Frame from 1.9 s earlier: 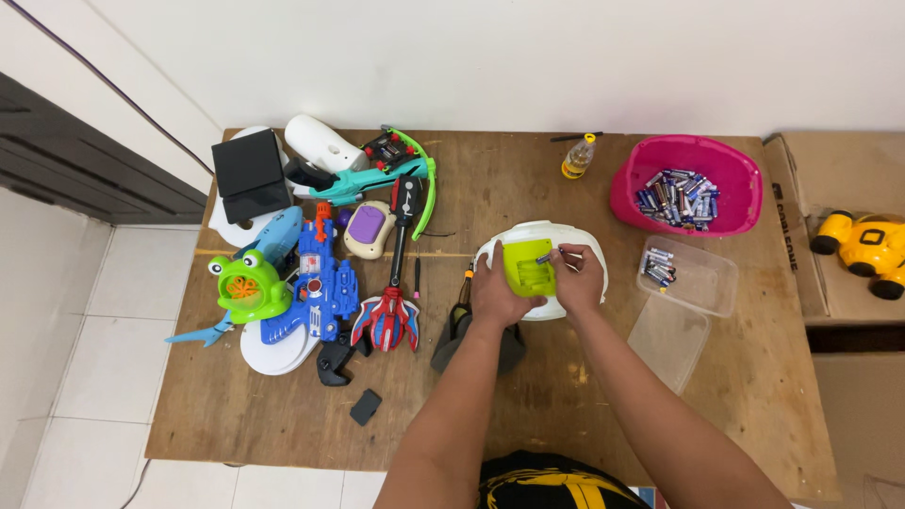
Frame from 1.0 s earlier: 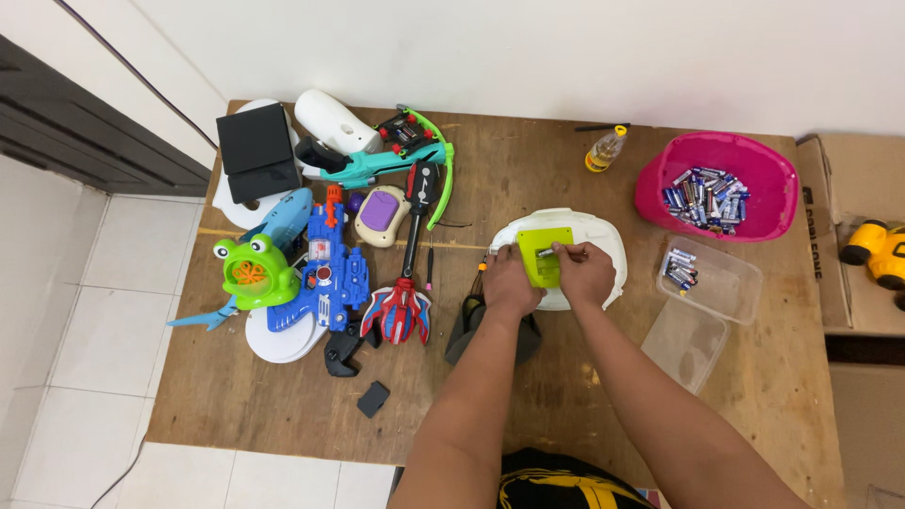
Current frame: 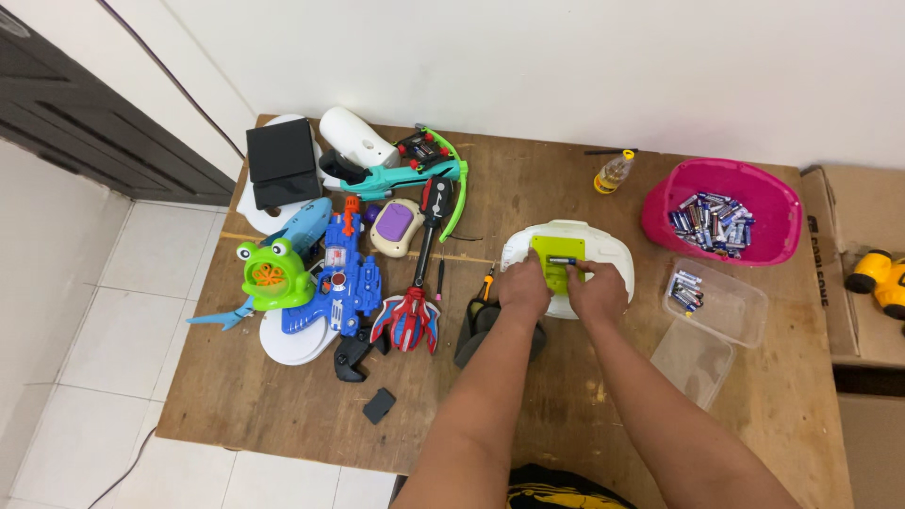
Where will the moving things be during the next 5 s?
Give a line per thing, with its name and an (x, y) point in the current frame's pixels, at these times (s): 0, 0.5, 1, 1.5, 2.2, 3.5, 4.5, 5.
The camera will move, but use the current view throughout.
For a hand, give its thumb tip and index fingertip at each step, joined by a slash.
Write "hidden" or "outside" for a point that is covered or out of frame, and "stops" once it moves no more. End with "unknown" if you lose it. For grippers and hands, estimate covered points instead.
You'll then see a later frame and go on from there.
left hand: (548, 295)/(526, 252) (539, 280)/(527, 248) (538, 280)/(528, 248) (539, 283)/(528, 250) (584, 295)/(598, 266) (609, 287)/(607, 257) (706, 195)/(710, 184) (696, 213)/(698, 204)
right hand: (569, 269)/(578, 266) (572, 276)/(573, 268) (570, 283)/(571, 270) (654, 261)/(644, 259) (588, 281)/(589, 287) (613, 275)/(619, 276) (715, 219)/(719, 188) (719, 214)/(720, 187)

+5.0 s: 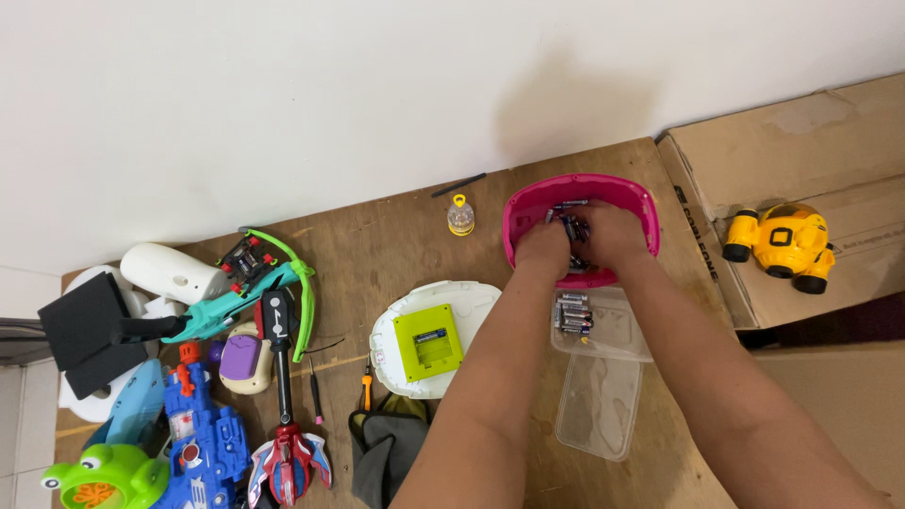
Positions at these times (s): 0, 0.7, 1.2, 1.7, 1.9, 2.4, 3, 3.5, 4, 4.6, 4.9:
dark gray and olive cloth: (386, 450) (386, 450) (386, 450) (386, 450) (411, 462) (425, 454) (427, 480) (424, 504) (407, 451) (421, 468) (420, 472)
left hand: (555, 248)/(557, 234) (516, 286)/(517, 278) (429, 409)/(430, 400) (385, 459)/(360, 433) (379, 461)/(354, 434) (408, 465)/(394, 450) (418, 432)/(405, 425) (397, 453)/(396, 443) (381, 412)/(373, 386) (400, 423)/(393, 417) (405, 431)/(400, 402)
right hand: (575, 245)/(567, 216) (519, 317)/(535, 287) (425, 460)/(428, 421) (421, 461)/(423, 418) (438, 440)/(442, 405) (445, 421)/(456, 417) (423, 452)/(419, 458) (445, 425)/(426, 439) (442, 410)/(428, 394) (451, 408)/(427, 399) (434, 435)/(417, 409)

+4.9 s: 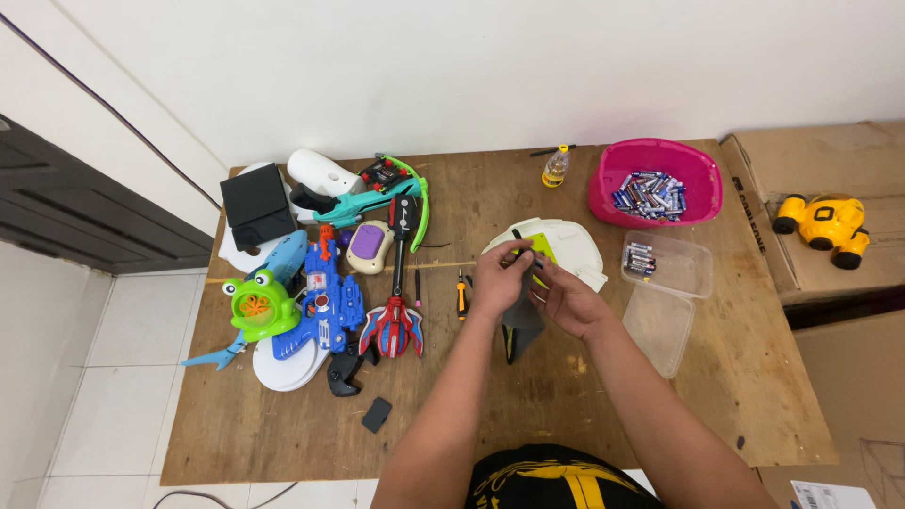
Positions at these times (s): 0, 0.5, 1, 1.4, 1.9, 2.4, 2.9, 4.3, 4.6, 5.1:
blue and silver AA batteries: (537, 263) hidden hidden hidden (607, 234) hidden hidden hidden (545, 275) (553, 264)
left hand: (532, 254)/(526, 239) (543, 255)/(540, 255) (540, 255)/(541, 255) (543, 260)/(543, 260) (538, 263)/(525, 252) (540, 242)/(530, 246) (545, 249)/(535, 253) (539, 259)/(533, 265) (532, 262)/(527, 270) (516, 261)/(515, 266)
right hand: (552, 262)/(533, 254) (557, 257)/(538, 256) (554, 256)/(548, 261) (558, 261)/(554, 269) (623, 229)/(605, 235) (559, 252)/(541, 256) (563, 249)/(543, 250) (557, 260)/(543, 267) (546, 254)/(542, 268) (562, 256)/(549, 260)

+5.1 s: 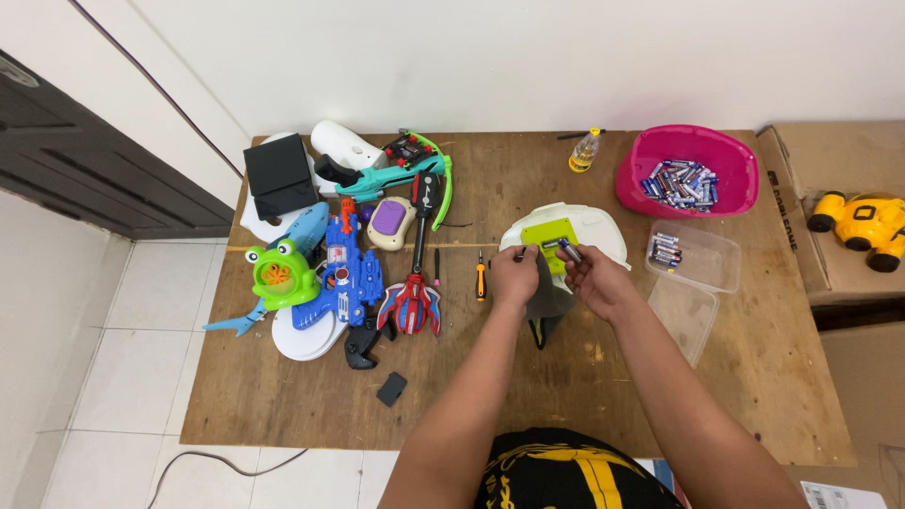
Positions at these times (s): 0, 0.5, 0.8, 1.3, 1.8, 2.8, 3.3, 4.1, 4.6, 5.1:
left hand: (534, 246)/(532, 252) (553, 244)/(550, 252) (556, 247)/(549, 258) (552, 256)/(547, 271) (543, 246)/(544, 249) (552, 243)/(548, 242) (552, 244)/(547, 244) (556, 252)/(549, 253) stops

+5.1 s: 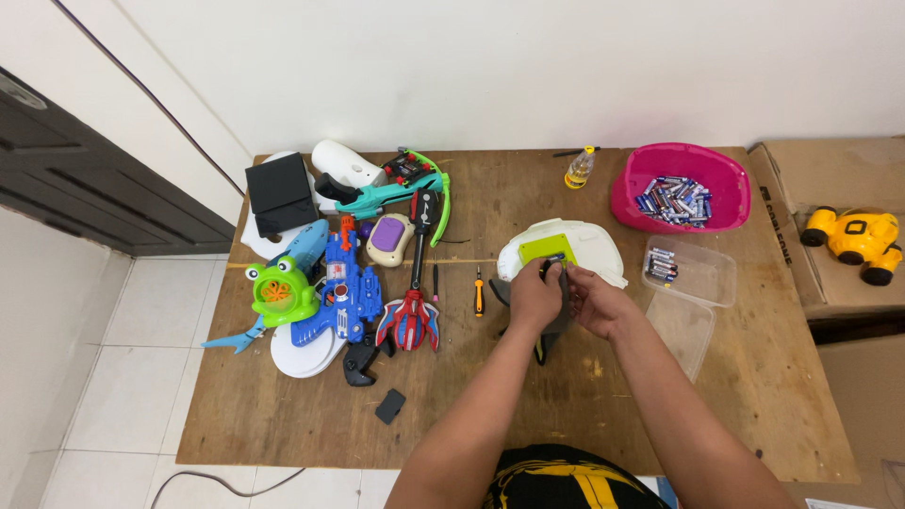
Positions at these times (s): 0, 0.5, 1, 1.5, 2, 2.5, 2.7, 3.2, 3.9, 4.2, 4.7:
right hand: (569, 263)/(565, 270) (572, 267)/(570, 276) (568, 270)/(563, 279) (567, 270)/(565, 279) (566, 274)/(565, 282) (571, 271)/(560, 262) (581, 266)/(567, 258) (579, 268)/(575, 277) (577, 270)/(572, 276) (587, 276)/(575, 274) (576, 275)/(564, 270)

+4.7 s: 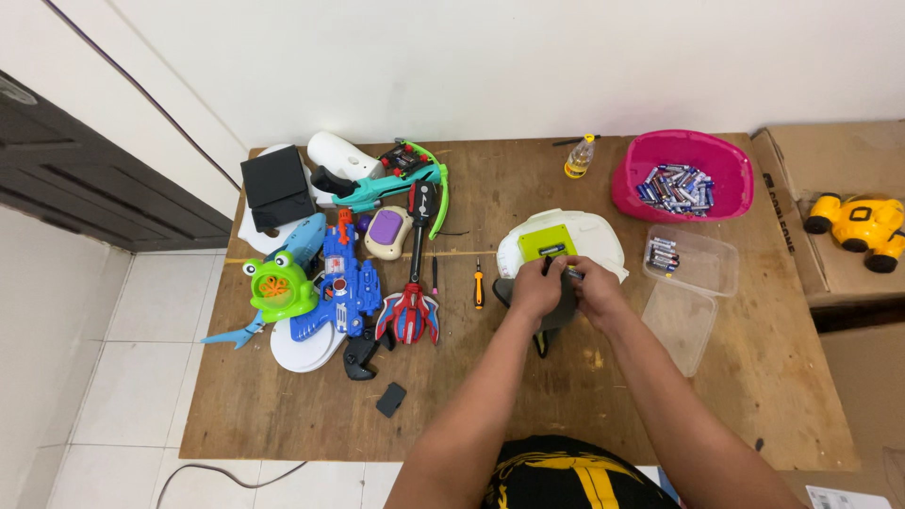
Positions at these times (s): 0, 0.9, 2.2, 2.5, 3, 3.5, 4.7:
blue and silver AA batteries: (575, 273) (638, 256) (577, 278) (579, 280) hidden hidden hidden
left hand: (561, 256)/(559, 266) (543, 260)/(533, 261) (560, 254)/(552, 259) (561, 255)/(552, 260) (555, 255)/(551, 262) (568, 251)/(568, 258) (561, 258)/(555, 247)
right hand: (576, 268)/(563, 262) (637, 241)/(628, 242) (573, 254)/(563, 264) (571, 256)/(568, 266) (569, 257)/(566, 270) (581, 250)/(568, 260) (579, 246)/(564, 269)

